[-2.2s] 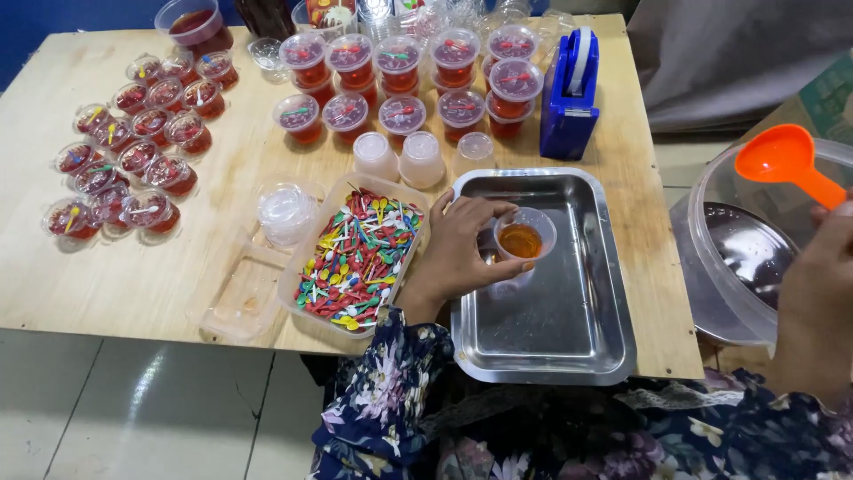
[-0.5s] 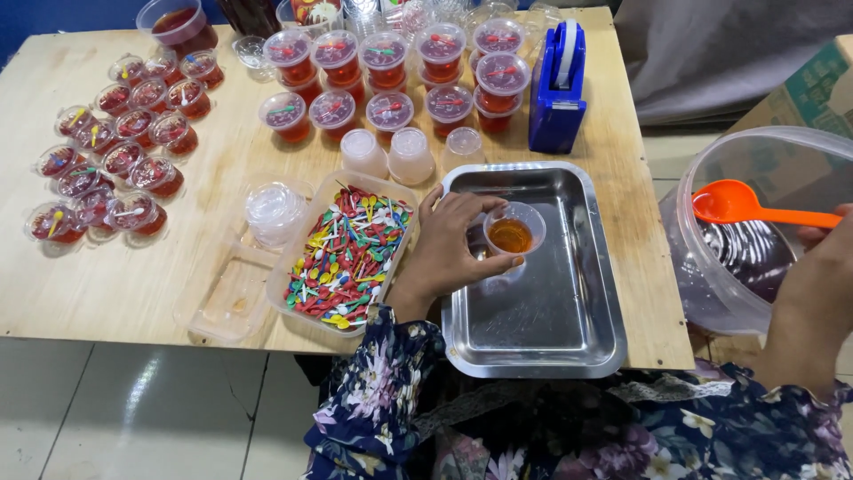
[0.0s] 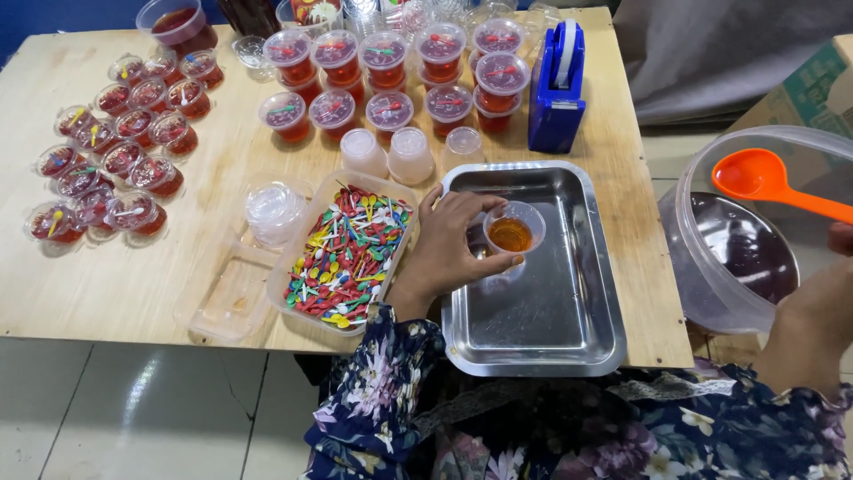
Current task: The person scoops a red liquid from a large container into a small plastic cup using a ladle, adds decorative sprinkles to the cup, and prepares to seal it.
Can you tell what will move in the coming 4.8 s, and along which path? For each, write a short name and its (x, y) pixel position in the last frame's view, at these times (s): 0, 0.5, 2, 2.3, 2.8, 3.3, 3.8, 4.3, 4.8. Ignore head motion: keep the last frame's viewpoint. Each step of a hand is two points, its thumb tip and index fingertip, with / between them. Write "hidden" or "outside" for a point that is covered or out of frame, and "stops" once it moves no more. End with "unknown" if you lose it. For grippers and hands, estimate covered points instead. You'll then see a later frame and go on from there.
orange plastic ladle: (773, 209) (759, 202) hidden (743, 211) (725, 223) (760, 219) (770, 215) (772, 215) (779, 217)

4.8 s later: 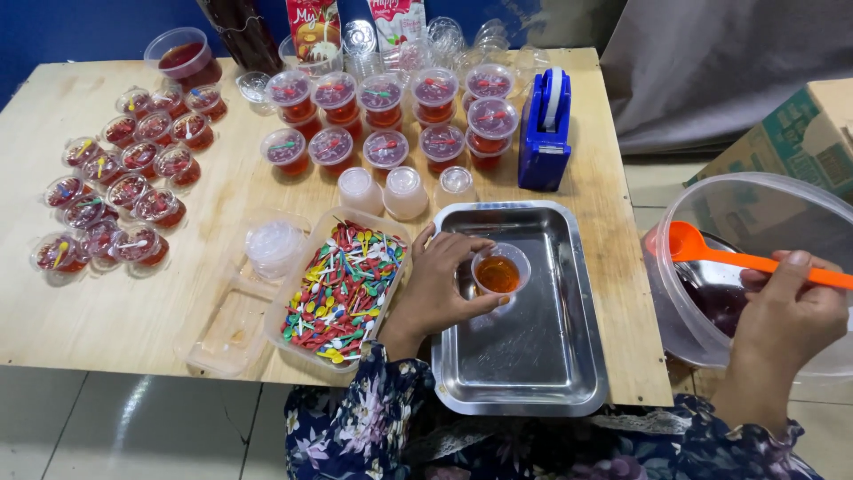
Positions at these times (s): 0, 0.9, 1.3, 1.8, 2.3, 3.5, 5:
orange plastic ladle: (753, 263) (789, 258) (655, 283) (588, 299) (599, 300) (719, 272) (765, 246)
right hand: (804, 254)/(780, 258) outside (698, 292)/(676, 282) (611, 322)/(603, 304) (626, 329)/(619, 309) (739, 266)/(725, 268) outside/(840, 262)

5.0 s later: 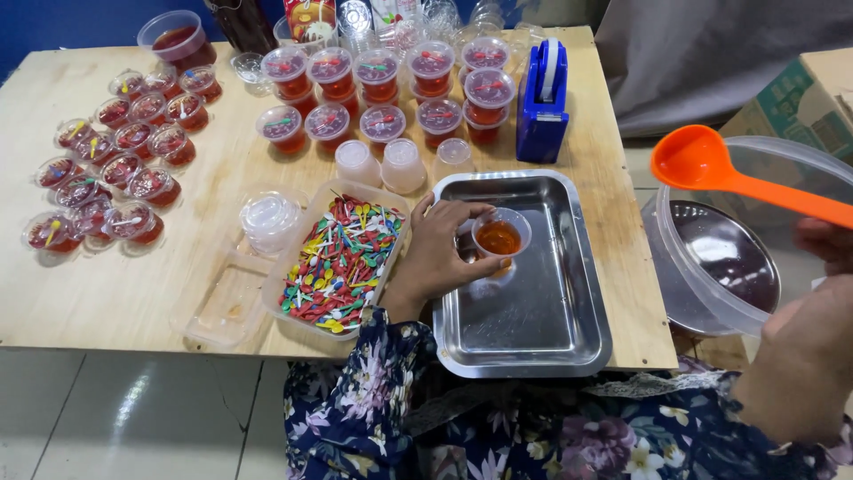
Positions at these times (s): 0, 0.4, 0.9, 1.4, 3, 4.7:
orange plastic ladle: (768, 191) (631, 238) (590, 253) (784, 210) (747, 203) (761, 224)
right hand: outside/(843, 201) (667, 242)/(650, 232) (614, 276)/(613, 261) (820, 221)/(802, 217) (852, 231)/(818, 211) (801, 224)/(789, 220)

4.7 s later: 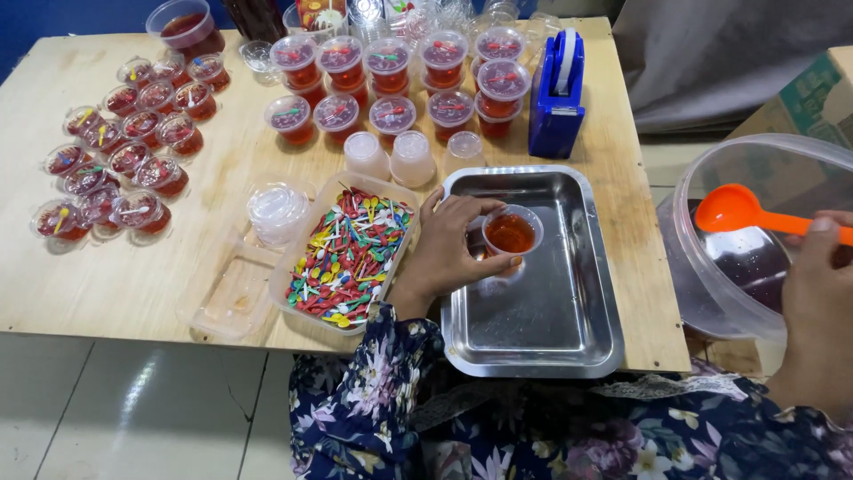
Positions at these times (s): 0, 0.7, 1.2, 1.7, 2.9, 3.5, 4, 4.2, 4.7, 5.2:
orange plastic ladle: (786, 224) (756, 245) (794, 226) (753, 211) (652, 251) (612, 306) (590, 315) (589, 321) (589, 330) (564, 335)
left hand: (518, 259)/(504, 211) (517, 260)/(504, 211) (518, 264)/(503, 209) (518, 259)/(504, 210) (516, 264)/(501, 208) (517, 256)/(505, 204) (511, 243)/(506, 204) (510, 240)/(505, 205) (506, 238)/(503, 207) (503, 234)/(499, 207)
right hand: (830, 224)/(816, 221) (783, 229)/(772, 239) outside/(830, 239) outside/(843, 220) (711, 276)/(696, 265) (675, 292)/(646, 299) (645, 303)/(652, 284) (658, 302)/(670, 279) (670, 309)/(734, 287) (668, 317)/(740, 297)

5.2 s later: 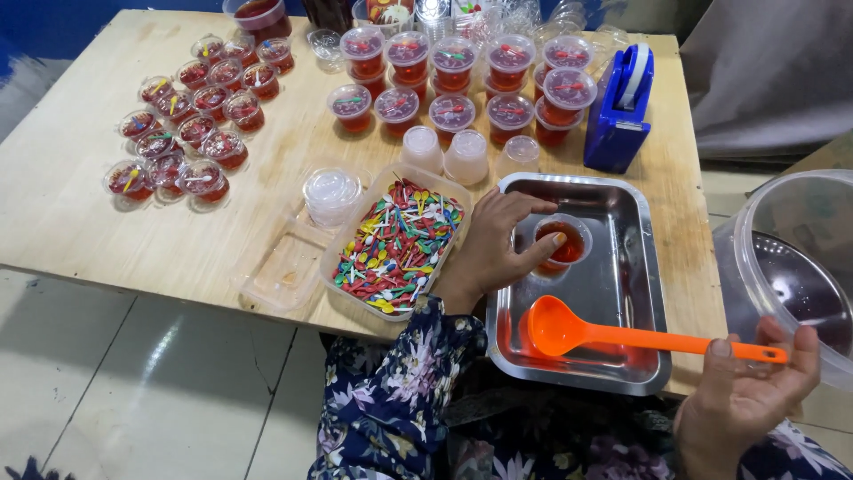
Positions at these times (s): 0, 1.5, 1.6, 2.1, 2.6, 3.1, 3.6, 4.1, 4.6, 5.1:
clear round plastic lid: hidden hidden hidden hidden hidden (324, 188) (318, 167) (511, 185) (562, 229) (561, 239)
left hand: (560, 239)/(557, 212) (486, 235)/(500, 208) (423, 225)/(442, 199) (262, 171)/(278, 158) (273, 166)/(290, 166) (274, 166)/(290, 169) (264, 160)/(279, 151) (476, 179)/(486, 160) (558, 233)/(559, 213) (563, 247)/(556, 225)
right hand: (723, 342)/(806, 331) (765, 355)/(837, 321) (738, 323)/(781, 284) (385, 158)/(366, 145) (351, 168)/(345, 166) (347, 171)/(343, 166) (345, 155)/(348, 140) (530, 180)/(531, 154) (583, 230)/(587, 209) (579, 241)/(581, 221)

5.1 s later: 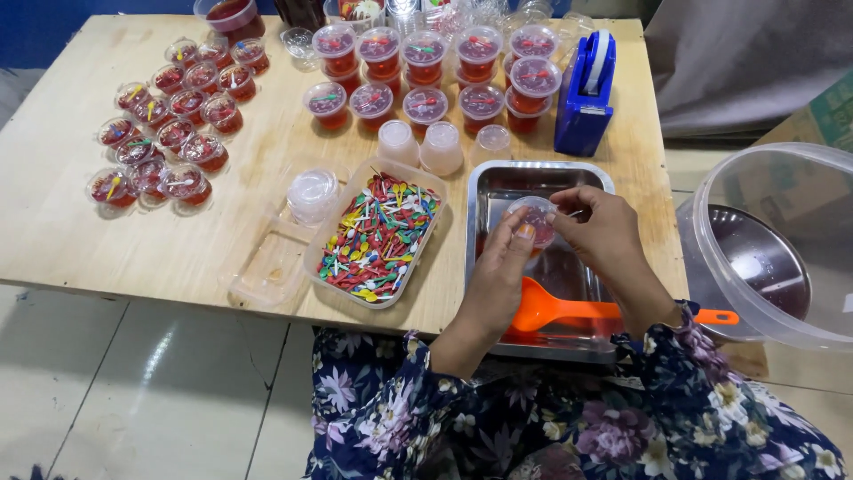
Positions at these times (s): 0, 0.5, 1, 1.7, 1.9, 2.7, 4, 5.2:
left hand: (528, 227)/(525, 207) (521, 211)/(514, 177) (524, 224)/(526, 183) (541, 231)/(534, 181) (543, 227)/(531, 181) (530, 223)/(527, 178) (529, 212)/(528, 172) (536, 213)/(535, 169)
right hand: (551, 222)/(553, 203) (556, 220)/(559, 212) (552, 231)/(555, 223) (554, 211)/(556, 204) (554, 202)/(556, 196) (555, 226)/(558, 222) (556, 230)/(560, 227) (561, 226)/(565, 221)

